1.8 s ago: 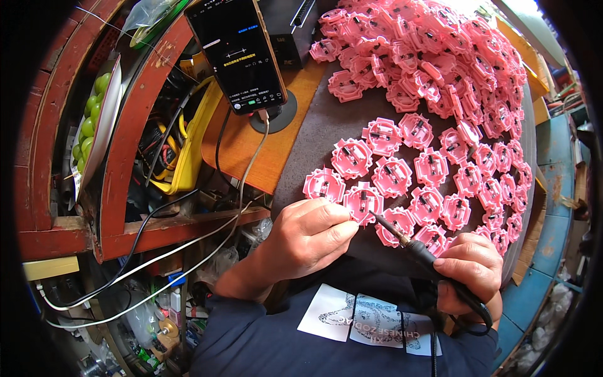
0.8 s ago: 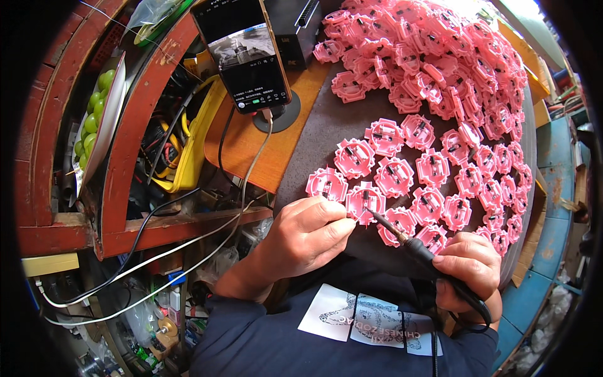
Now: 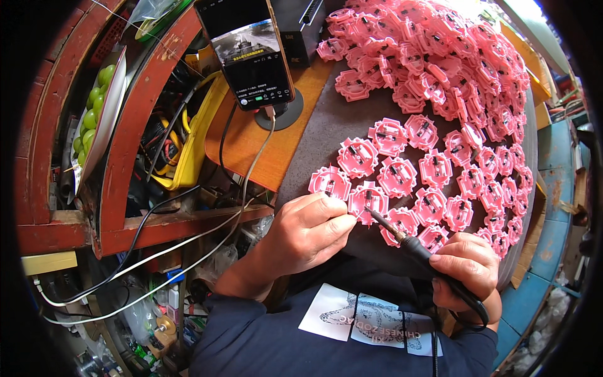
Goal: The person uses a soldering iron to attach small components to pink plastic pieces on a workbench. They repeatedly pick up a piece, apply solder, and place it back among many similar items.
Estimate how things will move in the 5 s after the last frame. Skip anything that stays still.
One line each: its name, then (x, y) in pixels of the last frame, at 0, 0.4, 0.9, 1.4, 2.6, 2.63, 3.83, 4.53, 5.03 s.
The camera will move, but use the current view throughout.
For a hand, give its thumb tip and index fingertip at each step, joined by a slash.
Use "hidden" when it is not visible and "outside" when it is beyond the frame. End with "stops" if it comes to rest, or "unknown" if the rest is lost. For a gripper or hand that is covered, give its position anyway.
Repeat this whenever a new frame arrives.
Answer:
black-handled soldering iron: (416, 250) (418, 249) (421, 249) (438, 246) (445, 264) (445, 264) (439, 265) (446, 271) (442, 273)
thin solder wire: (359, 214) (360, 212) (342, 218) (347, 222) (391, 229) (391, 229) (382, 231) (382, 238) (387, 239)
left hand: (345, 230)/(353, 220) (348, 225)/(356, 218) (332, 225)/(335, 223) (337, 233)/(336, 226) (375, 240)/(391, 235) (375, 240)/(391, 235) (366, 242)/(381, 236) (369, 250)/(383, 245) (374, 251)/(384, 245)
right hand: (431, 275)/(430, 257) (430, 276)/(430, 259) (434, 278)/(437, 257) (449, 286)/(460, 253) (454, 288)/(461, 273) (454, 288)/(460, 273) (450, 286)/(453, 275) (455, 291)/(458, 286) (454, 293)/(455, 287)

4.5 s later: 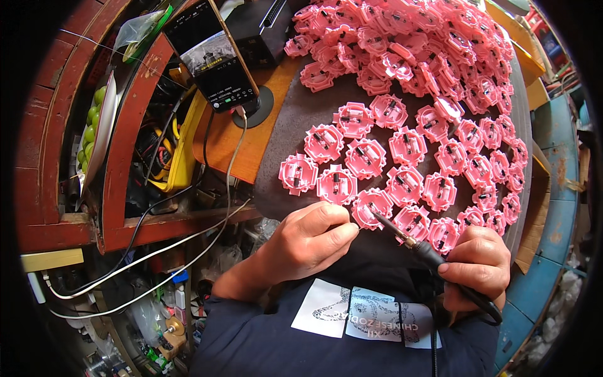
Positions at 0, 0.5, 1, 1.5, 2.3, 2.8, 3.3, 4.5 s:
black-handled soldering iron: (427, 254) (423, 256) (424, 257) (454, 239) (460, 230) (460, 229) (453, 224) (450, 226)
thin solder wire: (359, 222) (364, 223) (366, 221) (357, 220) (405, 189) (405, 187) (396, 182) (399, 177)
left hand: (348, 236)/(358, 229) (353, 237)/(360, 228) (354, 232)/(363, 225) (349, 219)/(355, 214) (386, 205)/(402, 195) (386, 204)/(401, 194) (381, 197)/(393, 188) (385, 193)/(393, 182)
right hand: (441, 277)/(439, 270) (441, 279)/(438, 271) (440, 279)/(437, 270) (465, 274)/(472, 247) (469, 259)/(477, 242) (469, 258)/(476, 240) (463, 253)/(470, 236) (460, 253)/(465, 236)

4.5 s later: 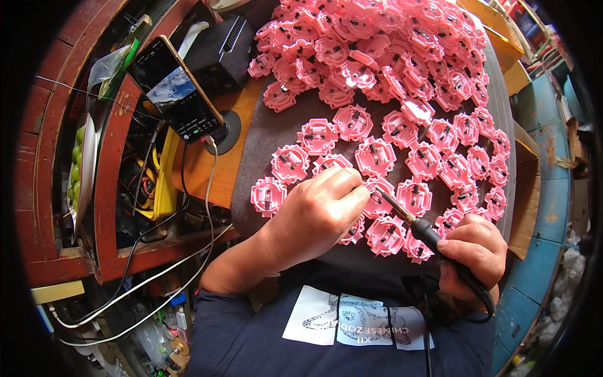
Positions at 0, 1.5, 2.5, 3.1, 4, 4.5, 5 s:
black-handled soldering iron: (425, 233) (428, 242) (439, 243) (429, 243) (445, 274) stops
thin solder wire: (369, 188) (365, 202) (357, 204) (353, 205) (379, 239) (381, 236) (371, 241)
left hand: (357, 205)/(363, 195) (351, 222)/(361, 213) (347, 222)/(356, 213) (345, 223)/(353, 213) (360, 254)/(373, 248) (360, 251)/(374, 246) (356, 253)/(369, 248)
right hand: (440, 258)/(440, 243) (443, 268)/(444, 254) (452, 269)/(456, 253) (445, 268)/(448, 249) (455, 300)/(460, 283) (453, 300)/(458, 284) (454, 305)/(460, 287)

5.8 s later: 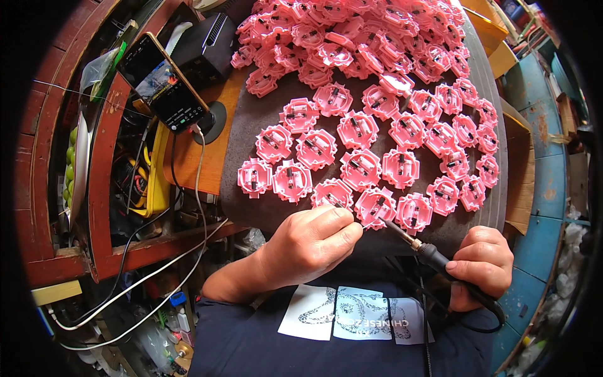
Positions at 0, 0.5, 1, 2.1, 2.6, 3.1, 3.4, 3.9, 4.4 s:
black-handled soldering iron: (432, 255) (433, 254) (427, 250) (429, 248) (460, 254) (455, 253) (452, 252) (460, 253) (457, 255)
thin solder wire: (365, 221) (360, 218) (362, 217) (351, 213) (380, 224) (397, 214) (396, 214) (401, 215) (406, 214)
left hand: (347, 239)/(359, 230) (342, 232)/(352, 224) (345, 231)/(354, 223) (340, 222)/(347, 212) (363, 239)/(377, 231) (377, 227)/(392, 222) (376, 227)/(391, 220) (382, 229)/(398, 222) (383, 228)/(401, 219)
right hand: (447, 282)/(449, 266) (446, 281)/(450, 264) (441, 275)/(443, 259) (443, 276)/(444, 260) (467, 286)/(478, 264) (460, 284)/(470, 265) (458, 281)/(468, 263) (468, 284)/(476, 265) (465, 285)/(474, 267)

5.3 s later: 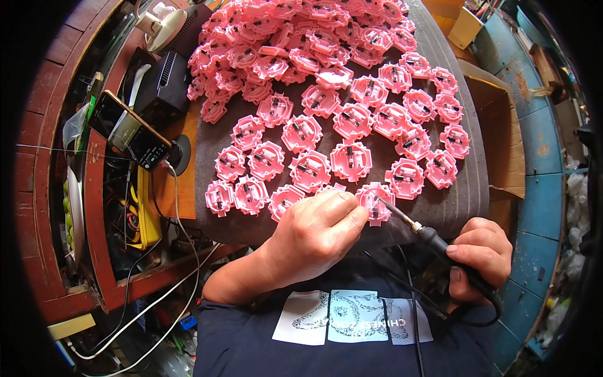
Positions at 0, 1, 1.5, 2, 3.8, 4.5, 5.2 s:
black-handled soldering iron: (432, 239) (431, 239) (431, 247) (424, 248) (458, 227) (455, 218) (460, 217)
thin solder wire: (369, 205) (371, 205) (361, 219) (361, 217) (401, 188) (403, 180) (397, 181)
left hand: (350, 223)/(364, 211) (353, 223)/(364, 211) (340, 233)/(353, 224) (342, 231)/(354, 222) (381, 210)/(395, 198) (384, 202)/(400, 188) (378, 203)/(391, 190)
right hand: (448, 268)/(451, 249) (447, 268)/(451, 248) (446, 275)/(449, 259) (441, 274)/(442, 257) (467, 261)/(476, 239) (464, 251)/(474, 228) (467, 251)/(478, 228)

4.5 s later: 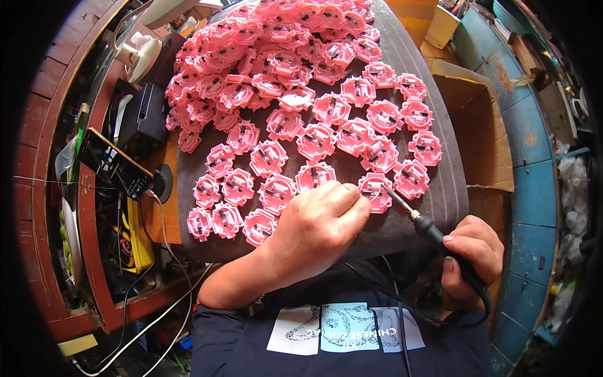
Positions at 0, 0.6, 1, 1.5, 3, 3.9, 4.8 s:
black-handled soldering iron: (428, 228) (433, 227) (423, 228) (419, 228) (426, 236) (418, 218) (376, 210)
thin solder wire: (371, 195) (365, 196) (362, 195) (364, 193) (369, 201) hidden (307, 188)
left hand: (354, 217)/(367, 204) (348, 219)/(359, 206) (345, 216)/(355, 204) (347, 214)/(355, 201) (352, 226)/(365, 210) (244, 194)/(245, 178) (296, 211)/(303, 196)
right hand: (440, 261)/(448, 237) (444, 260)/(452, 237) (434, 258)/(443, 237) (432, 257)/(438, 237) (442, 266)/(446, 245) (434, 256)/(441, 230) (397, 241)/(392, 216)

